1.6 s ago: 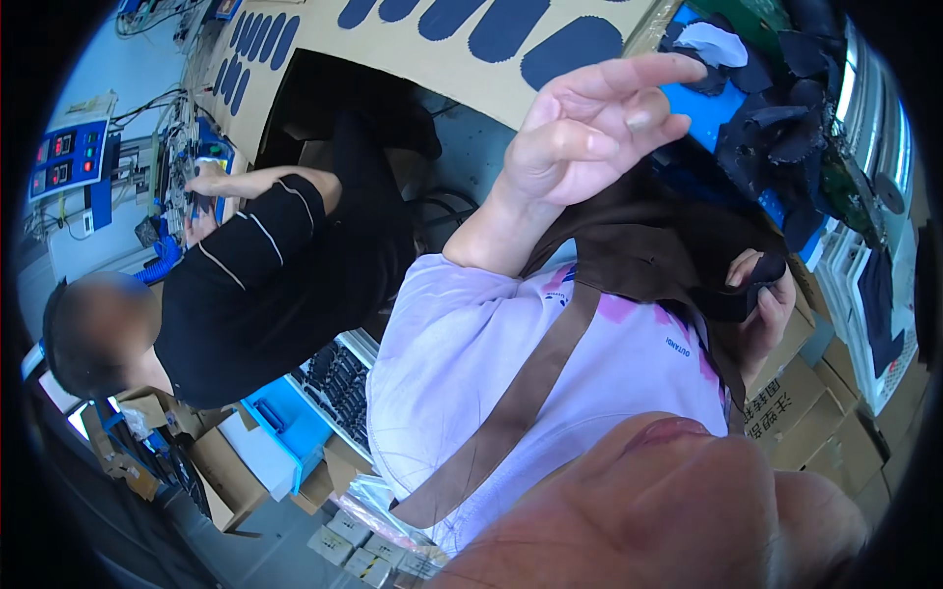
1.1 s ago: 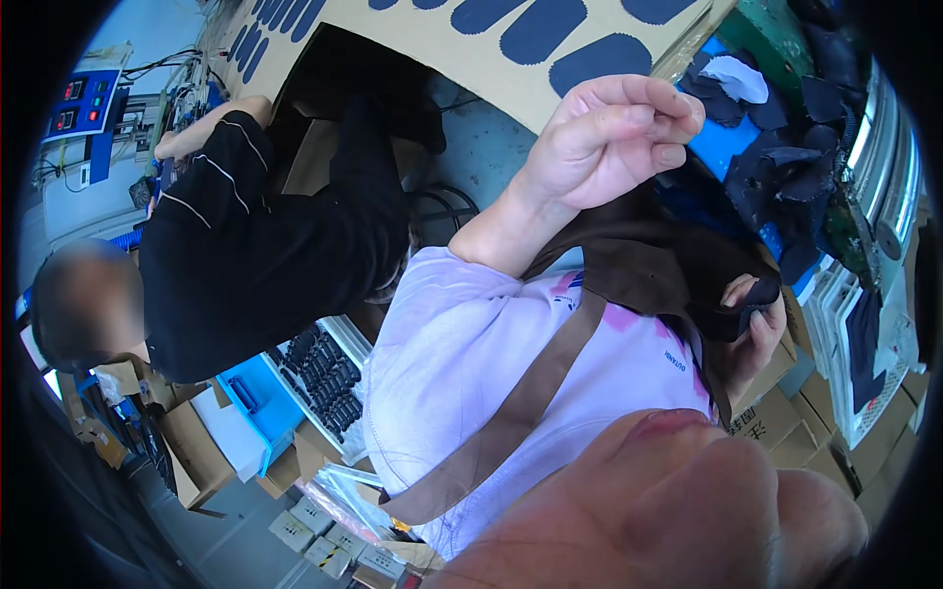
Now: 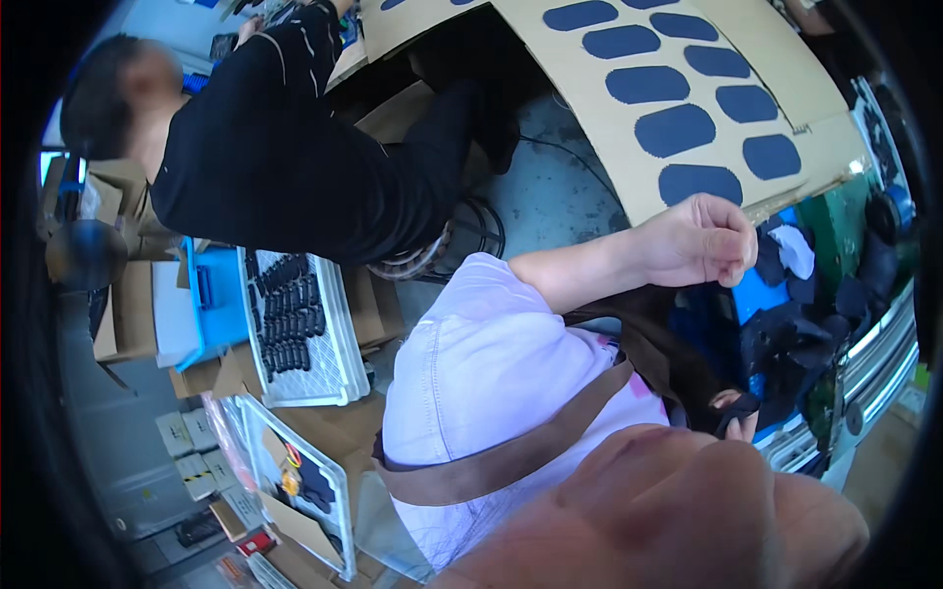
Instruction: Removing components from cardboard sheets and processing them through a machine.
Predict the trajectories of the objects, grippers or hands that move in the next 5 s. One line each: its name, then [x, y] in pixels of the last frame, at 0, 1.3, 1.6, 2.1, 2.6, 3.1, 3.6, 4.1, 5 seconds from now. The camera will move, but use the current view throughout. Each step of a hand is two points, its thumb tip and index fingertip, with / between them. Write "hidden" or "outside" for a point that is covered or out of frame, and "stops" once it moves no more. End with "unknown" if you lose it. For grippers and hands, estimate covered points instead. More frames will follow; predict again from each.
dark oval fabric piece: [740, 408] [735, 390] [732, 392] [728, 404] [716, 411] [733, 384] hidden hidden hidden
left hand: [738, 237]/[737, 254] [724, 192]/[727, 217] [679, 140]/[702, 154] [691, 168]/[702, 187] [705, 199]/[699, 235] [724, 192]/[715, 219] [763, 288]/[765, 290] [747, 340]/[733, 338] [745, 330]/[731, 330]
right hand: [731, 423]/[733, 393] [731, 406]/[725, 385] [729, 413]/[723, 392] [724, 422]/[720, 401] [711, 428]/[708, 405] [722, 411]/[717, 391] [729, 408]/[725, 387] [727, 410]/[724, 388] [742, 407]/[751, 380]

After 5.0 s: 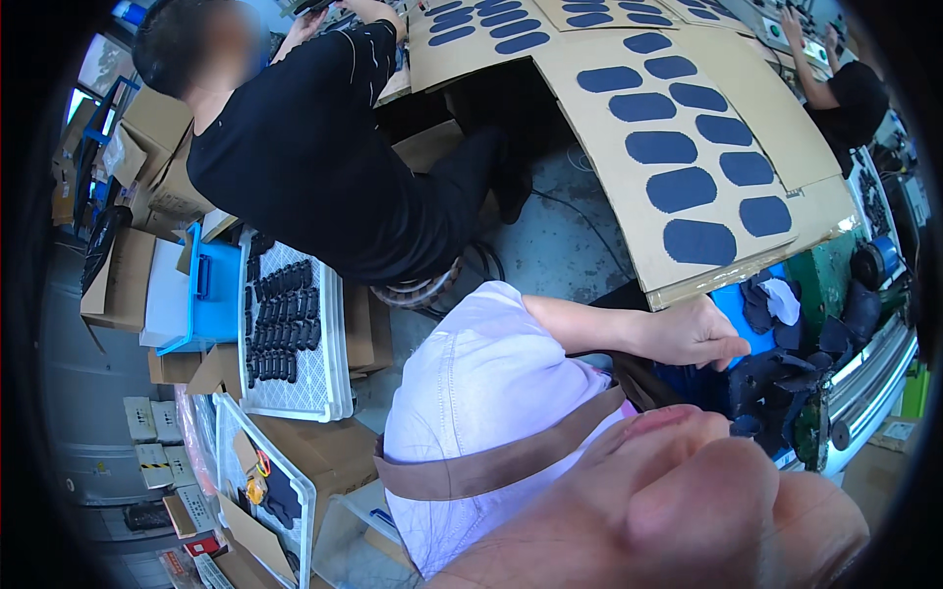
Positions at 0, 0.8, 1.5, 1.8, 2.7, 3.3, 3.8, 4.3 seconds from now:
dark oval fabric piece: hidden [705, 442] [753, 461] [830, 475] [887, 390] [890, 341] [909, 290] [834, 184]
left hand: [735, 366]/[722, 368] [709, 448]/[707, 421] [715, 438]/[721, 420] [827, 441]/[840, 422] [897, 327]/[893, 323] [897, 328]/[887, 318] [914, 259]/[912, 246] [669, 18]/[674, 13]
right hand: [729, 445]/[737, 421] [703, 431]/[716, 417] [731, 469]/[732, 460] [833, 509]/[843, 493] [892, 414]/[894, 413] [902, 412]/[901, 404] unknown

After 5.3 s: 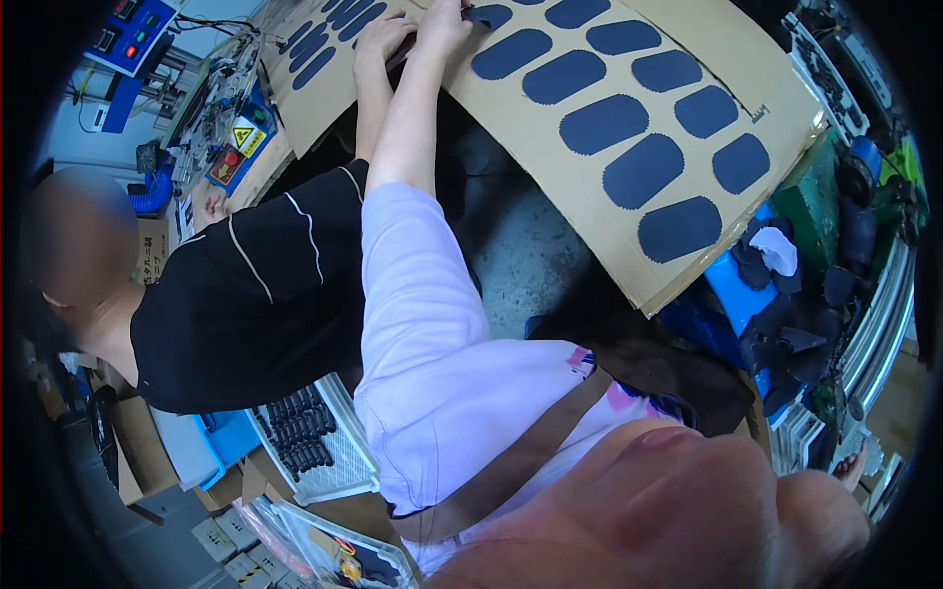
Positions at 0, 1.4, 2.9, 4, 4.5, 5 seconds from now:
dark oval fabric piece: [488, 18] [476, 35] [476, 7] outside outside outside
cardboard sheet with rows of dark ovals: [619, 103] [619, 103] [638, 79] outside outside outside
plain cardboard sheet: [722, 37] [722, 37] hidden [753, 100] [722, 73] [730, 63]
left hand: [464, 16]/[466, 5] [575, 213]/[576, 226] [545, 190]/[552, 160] [486, 73]/[498, 46] [457, 64]/[476, 36] [461, 56]/[477, 31]
right hand: [861, 458]/[864, 447] [681, 340]/[683, 322] [700, 275]/[702, 258] [737, 108]/[740, 108] [710, 99]/[719, 95] [753, 86]/[757, 90]

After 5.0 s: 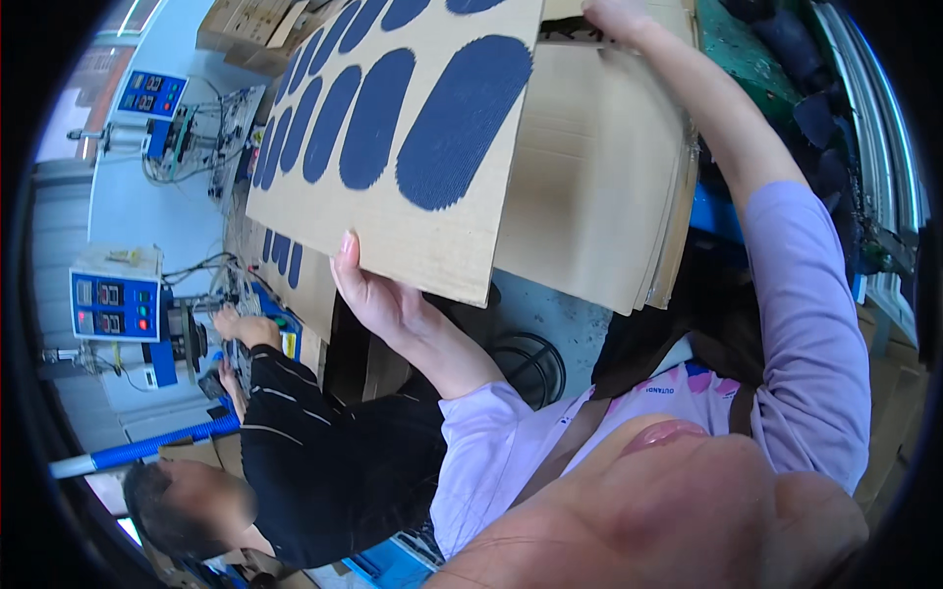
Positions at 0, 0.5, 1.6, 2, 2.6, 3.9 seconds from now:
dark oval fabric piece: [262, 153] [246, 185] hidden hidden hidden hidden
cardboard sheet with rows of dark ovals: [368, 81] [335, 107] [376, 62] outside outside outside
plain cardboard sheet: [567, 9] hidden [574, 176] [557, 168] [499, 170] [515, 184]
left hand: [346, 240]/[343, 209] [320, 274]/[318, 232] [357, 156]/[355, 130] [509, 17]/outside outside [421, 244]/[397, 251]
right hand: [595, 9]/[602, 9] [544, 16]/[545, 13] [615, 314]/[616, 307] [633, 324]/[634, 318] [671, 291]/[668, 293] [651, 238]/[644, 230]

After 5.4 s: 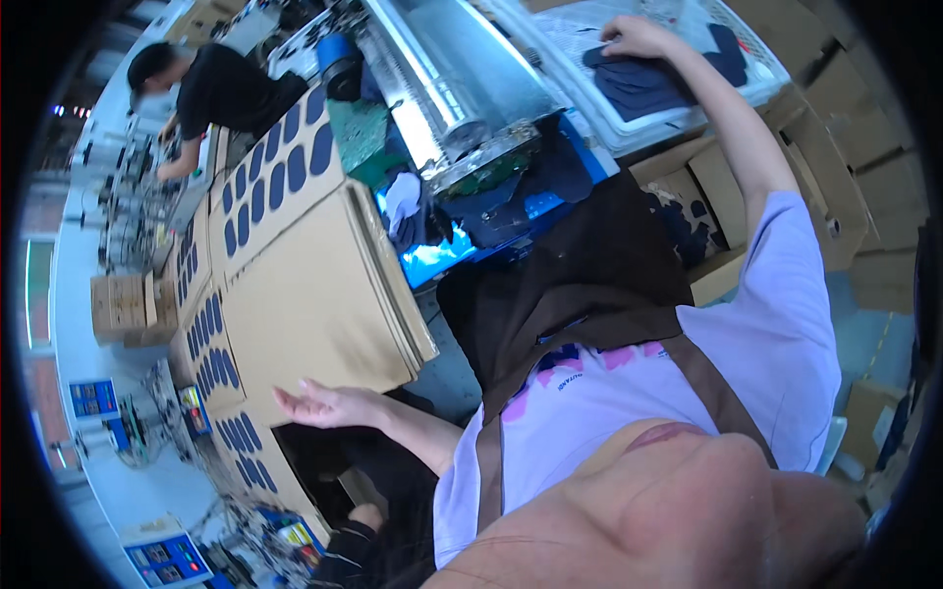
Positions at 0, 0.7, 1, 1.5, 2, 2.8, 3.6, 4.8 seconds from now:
dark oval fabric piece: [610, 59] outside [490, 8] outside outside [386, 11] hidden [336, 228]
left hand: [298, 379]/[276, 385] [301, 148]/[269, 117] outside outside/[361, 2] [387, 11]/[389, 12] [378, 11]/[378, 27] [279, 181]/[272, 181] [335, 261]/[331, 247]
right hand: [615, 51]/[612, 35] outside outside outside outside outside [685, 68]/[675, 58] [639, 38]/[642, 31]

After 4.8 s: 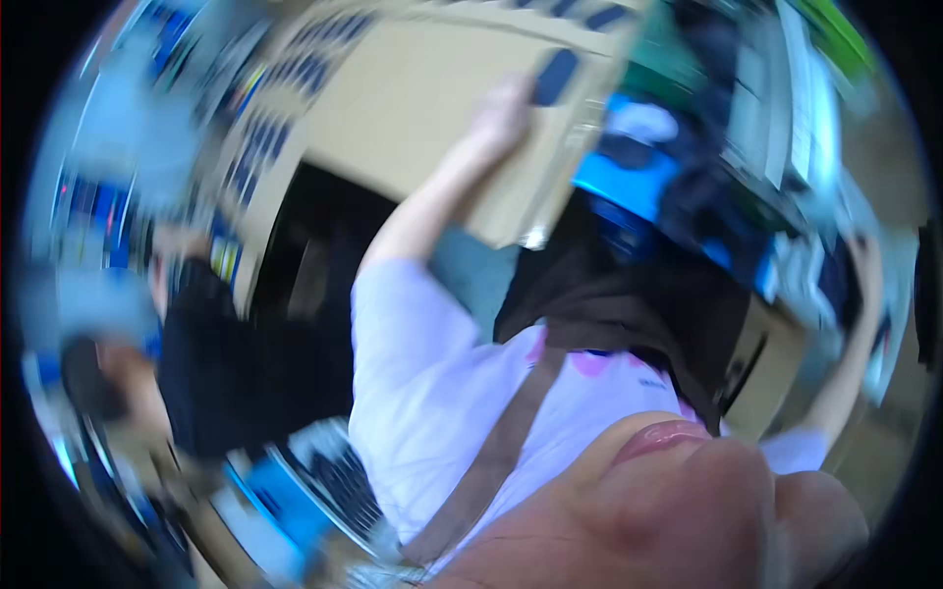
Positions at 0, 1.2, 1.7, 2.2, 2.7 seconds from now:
dark oval fabric piece: hidden hidden hidden [866, 231] [710, 312]
left hand: [520, 100]/[527, 88] [584, 134]/[584, 125] [600, 158]/[613, 168] [588, 178]/[610, 183] [693, 303]/[703, 278]
right hand: [849, 242]/[854, 241] [862, 239]/[864, 236] [867, 242]/[870, 236] [884, 262]/[887, 258] [842, 293]/[841, 271]

